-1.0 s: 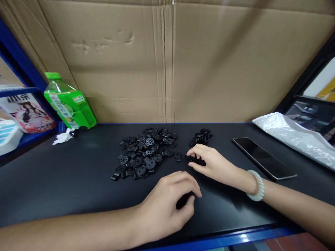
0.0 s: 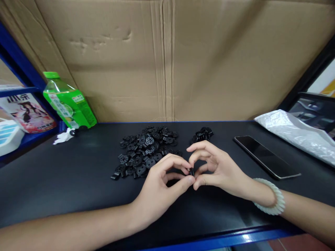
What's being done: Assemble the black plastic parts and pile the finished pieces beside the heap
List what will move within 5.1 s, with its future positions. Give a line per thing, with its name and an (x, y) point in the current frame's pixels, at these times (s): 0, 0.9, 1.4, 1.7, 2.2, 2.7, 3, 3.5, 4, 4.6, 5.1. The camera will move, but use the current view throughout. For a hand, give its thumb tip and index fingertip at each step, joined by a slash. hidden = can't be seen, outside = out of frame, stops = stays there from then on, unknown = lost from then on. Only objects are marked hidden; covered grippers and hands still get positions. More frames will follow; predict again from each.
black plastic clip: (192, 172) (192, 175) (193, 178) (187, 173) (190, 170) (191, 176) (192, 181) (193, 187) (194, 191) (190, 175) (207, 157)
left hand: (193, 179)/(194, 172) (192, 180)/(194, 179) (197, 187)/(198, 180) (191, 179)/(191, 174) (191, 181)/(189, 184) (196, 185)/(197, 173) (196, 187)/(199, 178) (198, 194)/(203, 189) (186, 182)/(193, 187) (177, 165)/(187, 170) unknown
right hand: (192, 187)/(190, 153) (189, 174)/(183, 161) (197, 167)/(189, 153) (200, 161)/(195, 147) (193, 170)/(189, 164) (193, 177)/(194, 164) (196, 184)/(182, 170) (203, 199)/(179, 178) (201, 202)/(173, 171) (200, 188)/(186, 162) (212, 128)/(204, 115)

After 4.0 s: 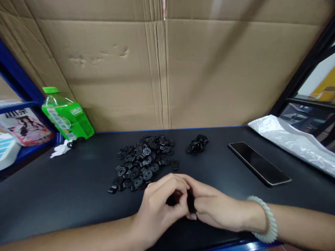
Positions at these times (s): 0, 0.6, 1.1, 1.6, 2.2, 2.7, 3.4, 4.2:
black plastic clip: (191, 202) (187, 185) (203, 167) (217, 151) stops
black plastic clip: (175, 165) (175, 165) (175, 165) (178, 168) (181, 172) (184, 181) (189, 191) (186, 179)
left hand: (182, 194)/(188, 200) (173, 177)/(182, 183) unknown
right hand: (196, 215)/(169, 184) (195, 200)/(182, 174) (207, 138)/(199, 126) (193, 167)/(174, 159) (182, 179)/(182, 175) (187, 189)/(185, 181) (195, 204)/(172, 182) (196, 193)/(179, 171)

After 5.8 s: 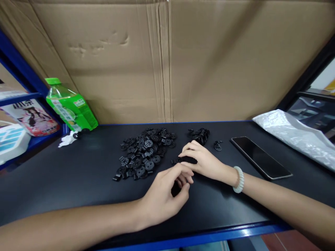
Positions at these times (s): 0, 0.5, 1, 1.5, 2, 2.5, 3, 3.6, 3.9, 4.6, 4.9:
black plastic clip: (176, 161) (184, 163) (184, 168) (189, 179) (189, 183) (189, 178) hidden hidden hidden hidden hidden
left hand: (184, 185)/(194, 181) (183, 171)/(183, 163) (187, 175)/(186, 167) (192, 185)/(194, 177) (188, 189)/(185, 189) (182, 172)/(184, 168) (183, 181)/(191, 181) (174, 189)/(188, 184) (133, 176)/(136, 159) (137, 190)/(146, 181) (138, 186)/(145, 179)
right hand: (182, 163)/(177, 159) (186, 169)/(185, 161) (187, 175)/(183, 157) (193, 188)/(173, 170) (196, 195)/(179, 180) (194, 190)/(178, 171) (206, 144)/(201, 133) (218, 126)/(214, 122) (213, 129)/(213, 125) (198, 140)/(196, 136) (200, 137)/(195, 127)

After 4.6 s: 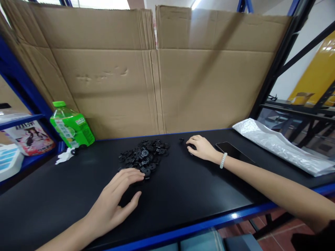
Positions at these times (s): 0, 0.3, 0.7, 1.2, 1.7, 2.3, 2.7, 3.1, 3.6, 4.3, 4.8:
black plastic clip: hidden hidden hidden hidden hidden (160, 149) (169, 168) (168, 171) (174, 179) (176, 182) (176, 183)
large heap of black plastic parts: (143, 156) (143, 156) (143, 156) (146, 160) (153, 156) stops
small pile of black plastic clips: (190, 146) (192, 145) (195, 144) (197, 144) stops
left hand: (138, 190)/(145, 180) (139, 186)/(144, 179) (130, 178)/(129, 161) (145, 186)/(135, 153) (163, 176)/(145, 150) (157, 168)/(152, 149) (171, 170)/(167, 166) (171, 175)/(166, 169) (176, 184)/(180, 172) (175, 190)/(166, 188) (170, 182)/(160, 187)
right hand: (187, 147)/(186, 144) (188, 144)/(184, 136) (183, 152)/(181, 149) (184, 154)/(180, 151) (169, 157)/(167, 155) (159, 147)/(159, 146) (173, 167)/(174, 167) (175, 176)/(175, 178) (176, 185)/(162, 172) (183, 192)/(163, 176) (183, 193)/(160, 174)

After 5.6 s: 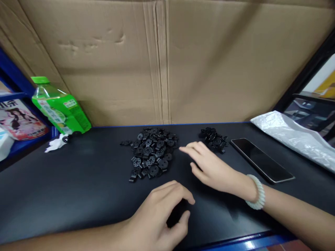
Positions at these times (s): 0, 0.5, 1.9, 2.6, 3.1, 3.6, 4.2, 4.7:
black plastic clip: hidden (175, 161) (185, 187) (181, 188) (185, 190) (187, 197) (189, 199) (187, 202)
left hand: (183, 212)/(195, 207) (185, 217)/(196, 214) (185, 197)/(184, 178) (183, 194)/(184, 182) (185, 199)/(187, 187) (190, 205)/(191, 198) (193, 210)/(188, 211) (182, 203)/(172, 216)
right hand: (196, 161)/(181, 148) (180, 165)/(173, 161) (187, 187)/(183, 163) (182, 186)/(181, 173) (185, 194)/(174, 179) (190, 212)/(169, 193) (197, 217)/(169, 196) (194, 216)/(166, 192)

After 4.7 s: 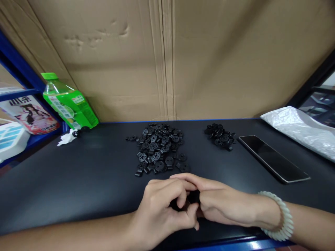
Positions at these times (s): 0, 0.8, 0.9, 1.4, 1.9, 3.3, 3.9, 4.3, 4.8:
black plastic clip: (183, 167) (183, 167) (183, 167) (189, 167) (190, 179) (198, 177) hidden hidden hidden
black plastic clip: hidden hidden hidden hidden (183, 157) hidden hidden (190, 160) (190, 173)
left hand: (189, 198)/(179, 211) (178, 176)/(179, 178) (178, 176)/(179, 178) (179, 176)/(181, 177) (193, 187)/(194, 177) (179, 173)/(183, 166) (182, 188)/(191, 190) (182, 189)/(191, 192) (189, 181)/(186, 170)
right hand: (201, 212)/(172, 187) (206, 152)/(200, 138) (197, 165)/(190, 155) (189, 171)/(189, 168) (187, 181)/(196, 185) (202, 188)/(181, 166) (199, 164)/(183, 154) (195, 167)/(191, 158) (192, 183)/(186, 169)

